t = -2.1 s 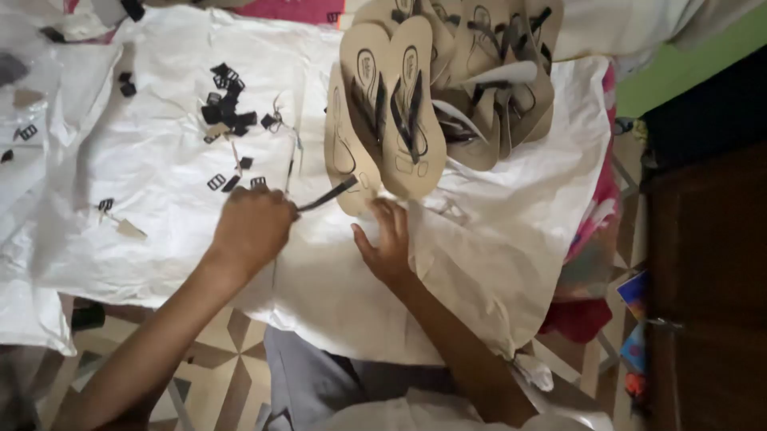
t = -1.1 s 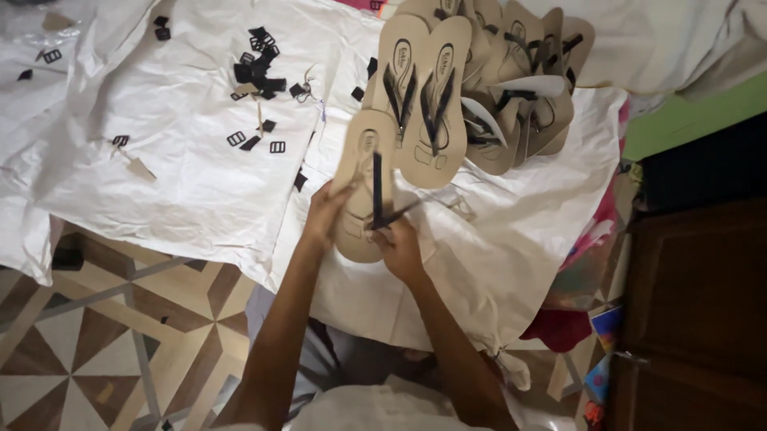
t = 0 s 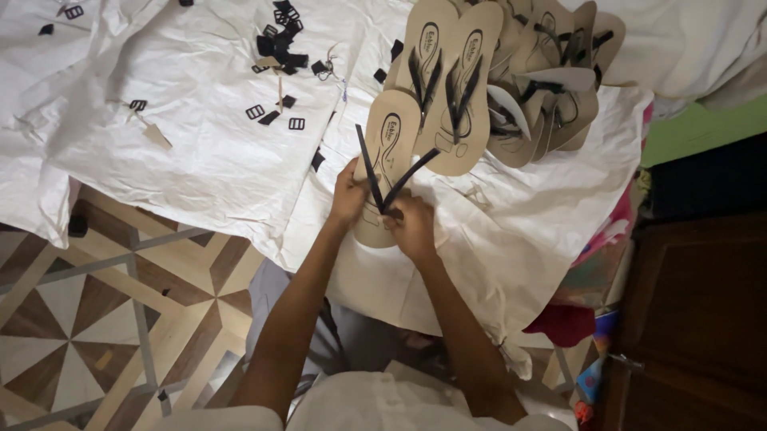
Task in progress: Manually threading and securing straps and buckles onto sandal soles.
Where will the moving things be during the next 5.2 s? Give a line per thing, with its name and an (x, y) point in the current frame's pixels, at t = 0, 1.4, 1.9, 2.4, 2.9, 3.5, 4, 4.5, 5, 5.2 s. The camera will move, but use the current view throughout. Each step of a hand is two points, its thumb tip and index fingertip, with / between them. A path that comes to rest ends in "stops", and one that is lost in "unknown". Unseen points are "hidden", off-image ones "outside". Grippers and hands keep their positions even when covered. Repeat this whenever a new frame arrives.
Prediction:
tan sandal sole: (386, 168) (370, 155) (363, 179) (360, 169) (358, 179) (360, 169) (355, 176) (359, 190) stops
black V-shaped sandal strap: (385, 193) (340, 163) (362, 192) (347, 187) (348, 188) (358, 165) (361, 197) stops
left hand: (381, 180)/(378, 162) (375, 179)/(355, 154) (413, 206)/(411, 198) (406, 193)/(398, 189) (405, 206)/(400, 197) (400, 195)/(398, 192) (412, 200)/(404, 193) (407, 191)/(399, 188) (413, 190)/(400, 186) (417, 187)/(407, 189)
right hand: (381, 221)/(386, 213) (396, 211)/(406, 186) (417, 194)/(415, 180) (416, 201)/(417, 181) (405, 211)/(419, 191) (405, 214)/(422, 185) (403, 211)/(415, 188) (413, 202)/(418, 185) stops

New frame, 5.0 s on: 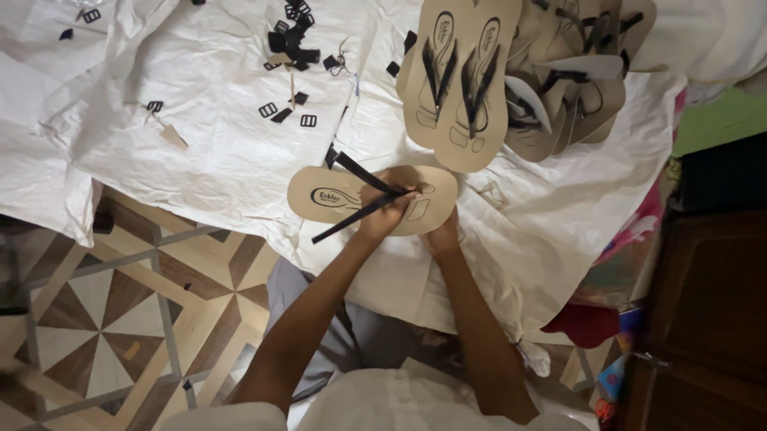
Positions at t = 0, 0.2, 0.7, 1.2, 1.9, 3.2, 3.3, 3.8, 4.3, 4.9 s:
tan sandal sole: (372, 198) (371, 200) (369, 197) (366, 198) (362, 202) (363, 207) (363, 206) (362, 209) (358, 208) (356, 209)
black V-shaped sandal strap: (372, 195) (376, 199) (364, 187) (357, 174) (355, 173) (356, 188) (357, 187) (359, 187) (348, 182) (348, 179)
left hand: (424, 194)/(411, 190) (428, 191)/(417, 193) (414, 184)/(404, 187) (403, 187)/(406, 185) (402, 182)/(399, 185) (406, 183)/(403, 187) (405, 182)/(403, 188) (404, 187)/(403, 192) (395, 175)/(393, 177) (397, 173)/(392, 178)
right hand: (424, 208)/(430, 188) (425, 205)/(430, 188) (425, 201)/(431, 187) (419, 204)/(427, 191) (416, 201)/(423, 195) (416, 205)/(410, 193) (419, 203)/(410, 194) (419, 202)/(410, 189) (402, 199)/(413, 189) (402, 193)/(410, 185)

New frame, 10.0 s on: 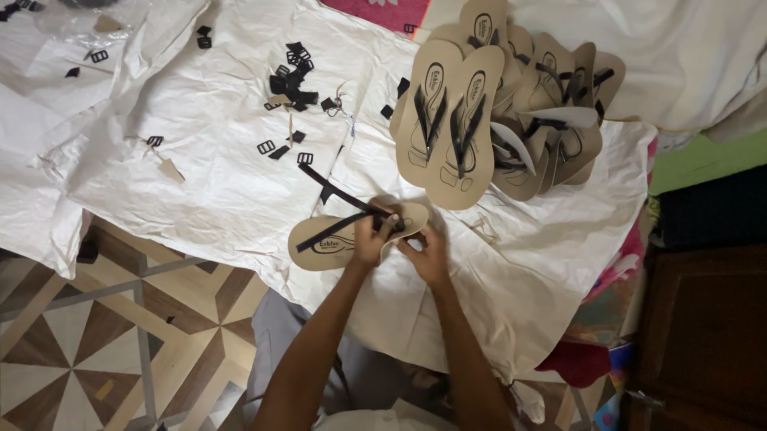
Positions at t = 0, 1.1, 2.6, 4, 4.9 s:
tan sandal sole: (357, 237) (353, 235) (350, 240) (351, 244) (342, 251)
black V-shaped sandal strap: (352, 210) (348, 206) (355, 219) (337, 246) (336, 246)
small black square backing piece: hidden hidden (315, 68) (434, 208) (413, 216)
left hand: (399, 216)/(395, 220) (391, 213)/(392, 213) (398, 223)/(389, 231) (407, 226)/(426, 202) (393, 212)/(393, 207)
right hand: (394, 243)/(405, 223) (407, 262)/(411, 246) (318, 65)/(318, 59) (438, 207)/(436, 195) (416, 215)/(414, 210)

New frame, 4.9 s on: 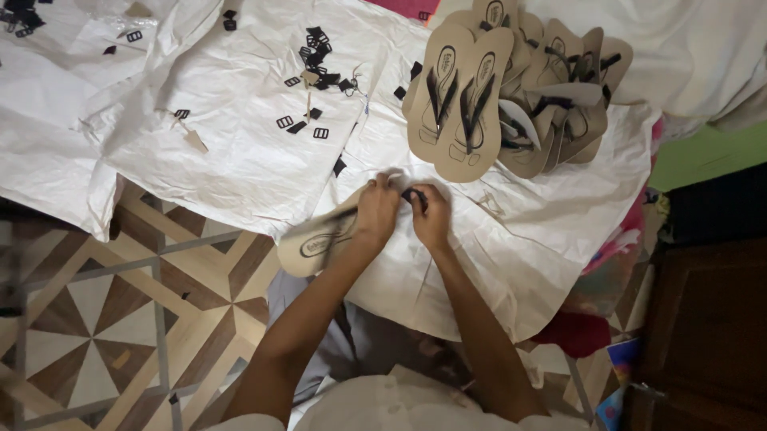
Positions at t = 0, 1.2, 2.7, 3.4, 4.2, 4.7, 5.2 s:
tan sandal sole: (340, 227) (371, 235) (371, 234) (371, 232) (371, 234) (373, 233) (381, 225)
black V-shaped sandal strap: (336, 223) (346, 190) (347, 189) (343, 190) (343, 189) (344, 190) (342, 177)
left hand: (391, 192)/(391, 188) (407, 199)/(398, 183) (403, 195)/(404, 182) (403, 192)/(401, 186) (399, 194)/(393, 183) (396, 198)/(393, 185) (361, 174)/(370, 158)

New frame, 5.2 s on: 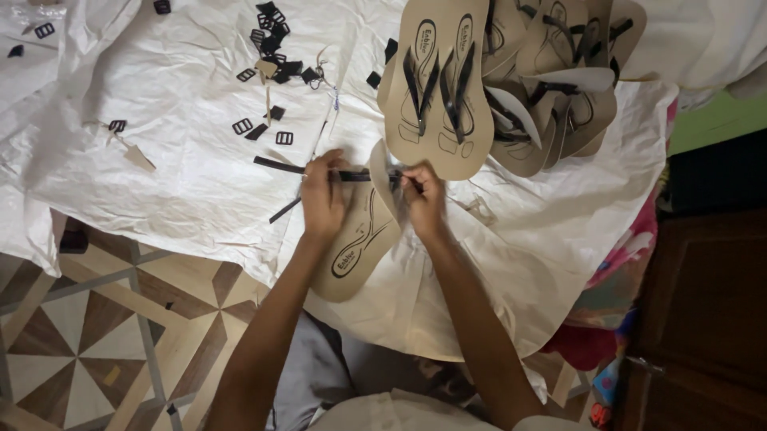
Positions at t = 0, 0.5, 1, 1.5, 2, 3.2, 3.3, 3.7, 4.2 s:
tan sandal sole: (364, 227) (365, 228) (361, 227) (360, 226) (344, 215) (358, 210) (359, 210) (360, 211) (357, 241)
black V-shaped sandal strap: (315, 177) (313, 181) (321, 184) (322, 187) (307, 189) (313, 183) (314, 184) (312, 187) (328, 202)
small black square backing piece: (394, 178) (402, 182) (388, 185) (386, 183) (367, 159) (377, 165) (377, 165) (379, 163) (384, 180)
small black plastic buckle: hidden hidden hidden hidden hidden (279, 30) (307, 44) (408, 155) (406, 179)
left hand: (336, 172)/(345, 153) (365, 187)/(363, 182) (373, 187)/(369, 185) (377, 183)/(370, 179) (359, 174)/(348, 160) (365, 167)/(361, 161) (365, 167)/(360, 163) (363, 171)/(358, 147) (391, 192)/(386, 160)
right hand: (402, 177)/(400, 173) (391, 177)/(392, 172) (386, 182)/(388, 176) (386, 182)/(389, 176) (372, 118)/(369, 100) (281, 30)/(275, 23) (316, 44)/(304, 37) (410, 153)/(412, 149) (406, 184)/(403, 166)

